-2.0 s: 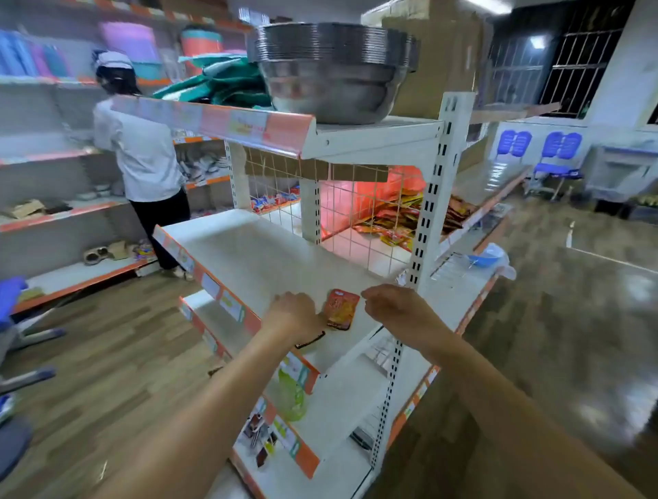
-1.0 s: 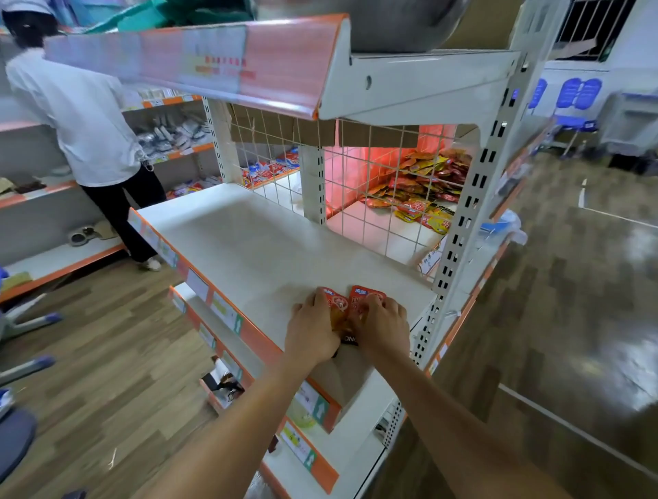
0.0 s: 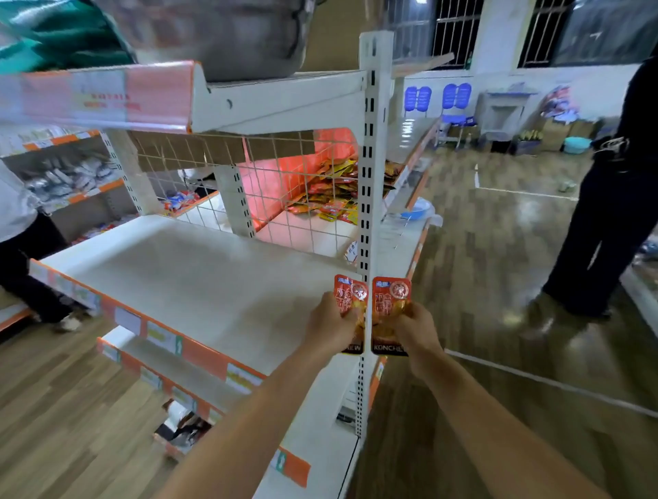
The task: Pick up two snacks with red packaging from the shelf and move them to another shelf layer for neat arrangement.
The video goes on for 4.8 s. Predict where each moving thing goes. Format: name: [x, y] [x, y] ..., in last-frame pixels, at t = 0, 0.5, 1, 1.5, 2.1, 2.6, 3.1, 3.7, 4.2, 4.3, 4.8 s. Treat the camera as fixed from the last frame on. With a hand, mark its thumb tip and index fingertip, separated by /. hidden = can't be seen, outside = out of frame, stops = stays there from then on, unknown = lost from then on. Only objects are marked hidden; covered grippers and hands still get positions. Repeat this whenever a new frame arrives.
red KONCHEW snack packet: [352, 309] [451, 301] [518, 263] [535, 232] [533, 187] [524, 160] [499, 142] [479, 122] [453, 115] [446, 114] [419, 116]
red KONCHEW snack packet: [390, 314] [489, 308] [566, 269] [573, 240] [558, 190] [543, 159] [515, 141] [492, 119] [466, 109] [460, 108] [434, 107]
left hand: [356, 303]/[347, 303] [458, 292]/[444, 291] [541, 267]/[513, 254] [553, 232]/[532, 227] [532, 179]/[530, 179] [524, 152]/[521, 154] [498, 136]/[497, 138] [479, 121]/[479, 118] [455, 113]/[451, 112] [448, 112]/[443, 110] [425, 116]/[414, 112]
right hand: [379, 312]/[382, 306] [489, 292]/[480, 297] [566, 254]/[559, 259] [573, 228]/[571, 234] [562, 183]/[555, 188] [543, 158]/[539, 157] [515, 139]/[512, 141] [491, 122]/[490, 119] [465, 113]/[463, 112] [459, 111]/[457, 110] [431, 112]/[429, 111]

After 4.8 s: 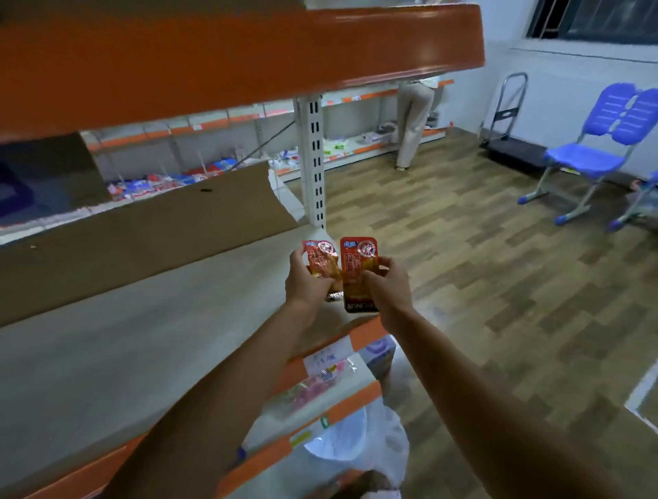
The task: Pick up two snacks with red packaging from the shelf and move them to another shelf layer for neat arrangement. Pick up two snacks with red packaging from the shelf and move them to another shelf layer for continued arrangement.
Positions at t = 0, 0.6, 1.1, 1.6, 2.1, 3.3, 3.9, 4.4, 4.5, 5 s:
red KONCHEW snack packet: [324, 265] [306, 242] [300, 240] [299, 225] stops
red KONCHEW snack packet: [360, 273] [334, 249] [320, 243] [312, 244] stops
left hand: [335, 282]/[305, 248] [317, 252]/[301, 227] [307, 245]/[302, 231] [302, 241]/[296, 229] [303, 240]/[296, 232] [102, 364]/[83, 358] outside outside outside outside
right hand: [362, 277]/[370, 262] [334, 250]/[340, 236] [321, 247]/[325, 231] [315, 240]/[320, 238] [314, 239]/[319, 230] [123, 370]/[113, 352] outside outside outside outside

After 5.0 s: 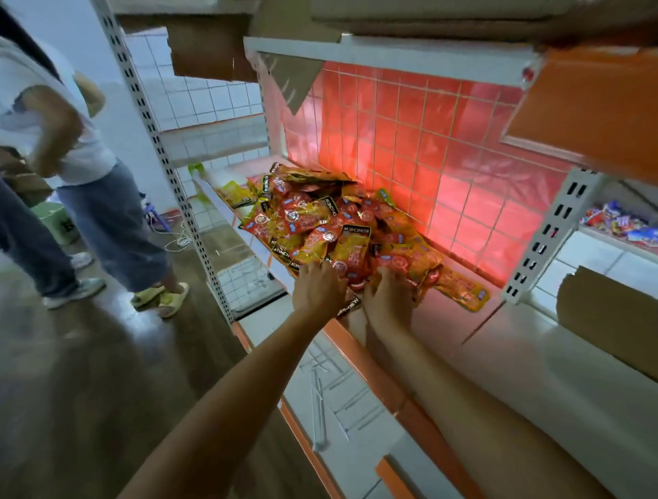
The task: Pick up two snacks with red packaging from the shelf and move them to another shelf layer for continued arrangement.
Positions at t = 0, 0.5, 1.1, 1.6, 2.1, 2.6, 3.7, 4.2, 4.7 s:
red KONCHEW snack packet: hidden [326, 234] [335, 225] [416, 266] [531, 340] outside hidden hidden hidden
red KONCHEW snack packet: [352, 250] [352, 250] [373, 233] [456, 287] [579, 399] outside hidden hidden hidden
left hand: [343, 276]/[327, 268] [329, 253]/[311, 241] [345, 238]/[326, 226] [419, 271]/[409, 266] [538, 339]/[533, 335] outside unknown
right hand: [370, 283]/[378, 269] [336, 259]/[370, 253] [368, 250]/[386, 234] [468, 271]/[470, 278] [604, 371]/[603, 372] outside unknown

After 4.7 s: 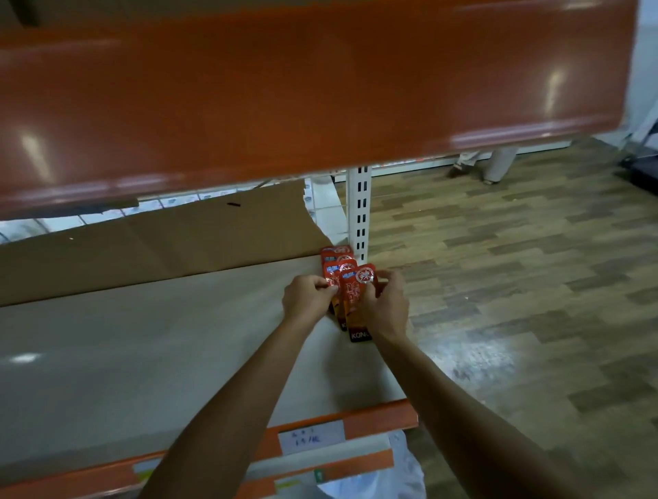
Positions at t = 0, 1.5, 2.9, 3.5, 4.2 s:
red KONCHEW snack packet: [358, 301] [350, 315] [331, 309] stops
left hand: [336, 284]/[329, 282] [335, 288]/[323, 283] outside outside outside
right hand: [369, 282]/[375, 274] [357, 301]/[371, 294] [6, 425]/[19, 386] outside outside

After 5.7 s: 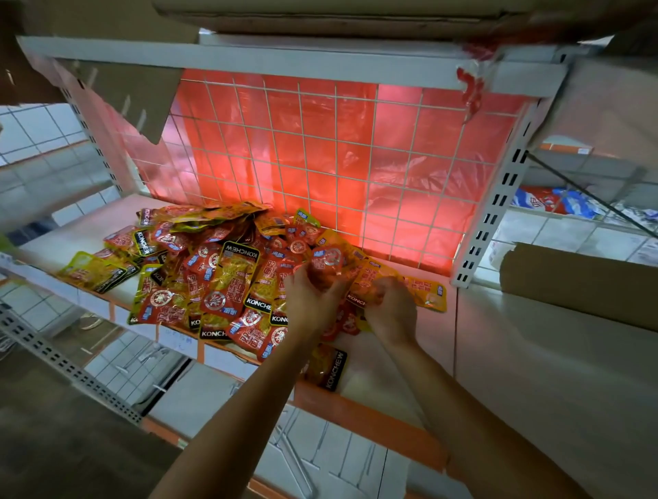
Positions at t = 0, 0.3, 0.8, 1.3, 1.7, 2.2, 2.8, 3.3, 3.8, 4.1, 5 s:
red KONCHEW snack packet: [329, 263] [317, 277] [317, 277] [408, 302] [594, 381] outside outside outside outside outside outside
red KONCHEW snack packet: [321, 365] [321, 365] [344, 369] [449, 345] [640, 423] outside outside outside outside outside outside
left hand: [345, 275]/[310, 262] [308, 262]/[320, 265] [314, 272]/[319, 281] [408, 301]/[407, 294] [583, 369]/[569, 357] outside outside outside outside outside outside
right hand: [374, 302]/[371, 285] [310, 326]/[316, 312] [318, 353]/[325, 346] [456, 334]/[454, 335] [657, 419]/[648, 414] outside outside outside outside outside outside

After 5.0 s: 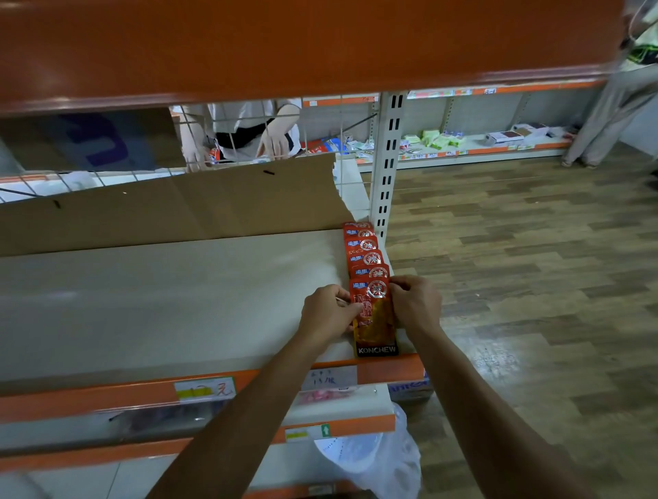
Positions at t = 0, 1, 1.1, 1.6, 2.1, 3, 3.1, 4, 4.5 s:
left hand: [362, 299]/[351, 297] [363, 299]/[353, 302] [362, 299]/[354, 305] [272, 291]/[265, 276] [31, 342]/[19, 321] outside outside outside outside
right hand: [390, 278]/[386, 277] [397, 274]/[391, 270] [389, 272]/[386, 269] [285, 295]/[284, 283] [46, 349]/[58, 331] outside outside outside outside

